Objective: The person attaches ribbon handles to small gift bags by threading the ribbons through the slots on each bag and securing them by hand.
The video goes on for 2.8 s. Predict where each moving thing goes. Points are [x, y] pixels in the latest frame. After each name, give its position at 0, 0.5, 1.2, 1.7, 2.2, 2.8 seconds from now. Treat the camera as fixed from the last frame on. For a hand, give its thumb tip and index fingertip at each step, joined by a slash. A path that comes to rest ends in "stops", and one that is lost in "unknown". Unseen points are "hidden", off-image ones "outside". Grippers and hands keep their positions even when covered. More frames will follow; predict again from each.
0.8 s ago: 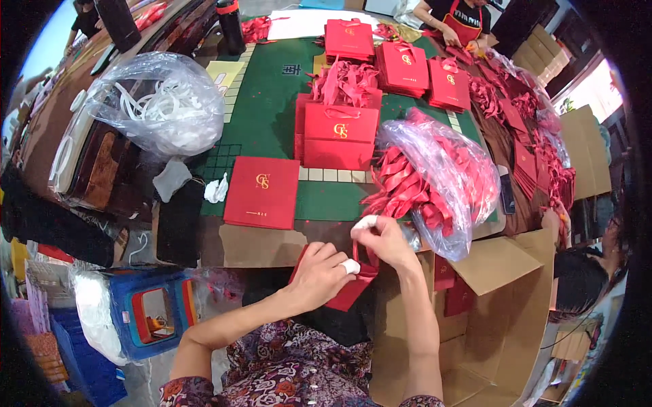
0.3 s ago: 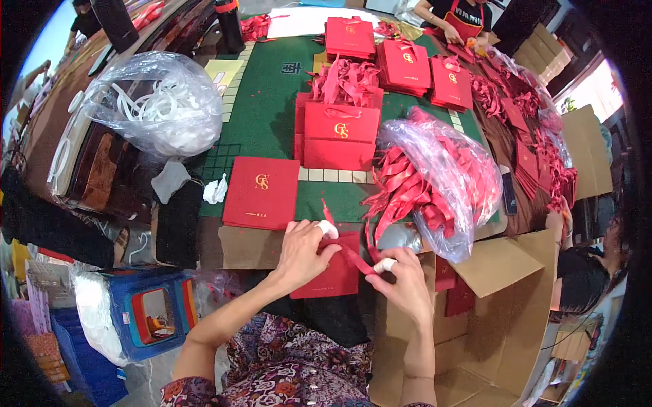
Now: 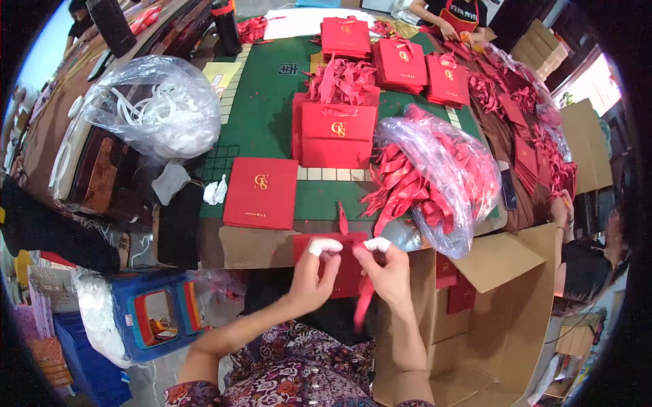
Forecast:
red ribbon handle: [361, 267] [331, 251] [348, 258] [337, 243] [337, 241] [336, 262]
left hand: [339, 260]/[337, 245] [328, 262]/[341, 261] [305, 257]/[305, 237] [308, 256]/[309, 242] [312, 254]/[312, 246] [326, 269]/[327, 263]
right hand: [355, 250]/[356, 253] [348, 263]/[355, 248] [344, 285]/[347, 272] [323, 255]/[328, 250] [319, 257]/[326, 252] [337, 255]/[337, 252]

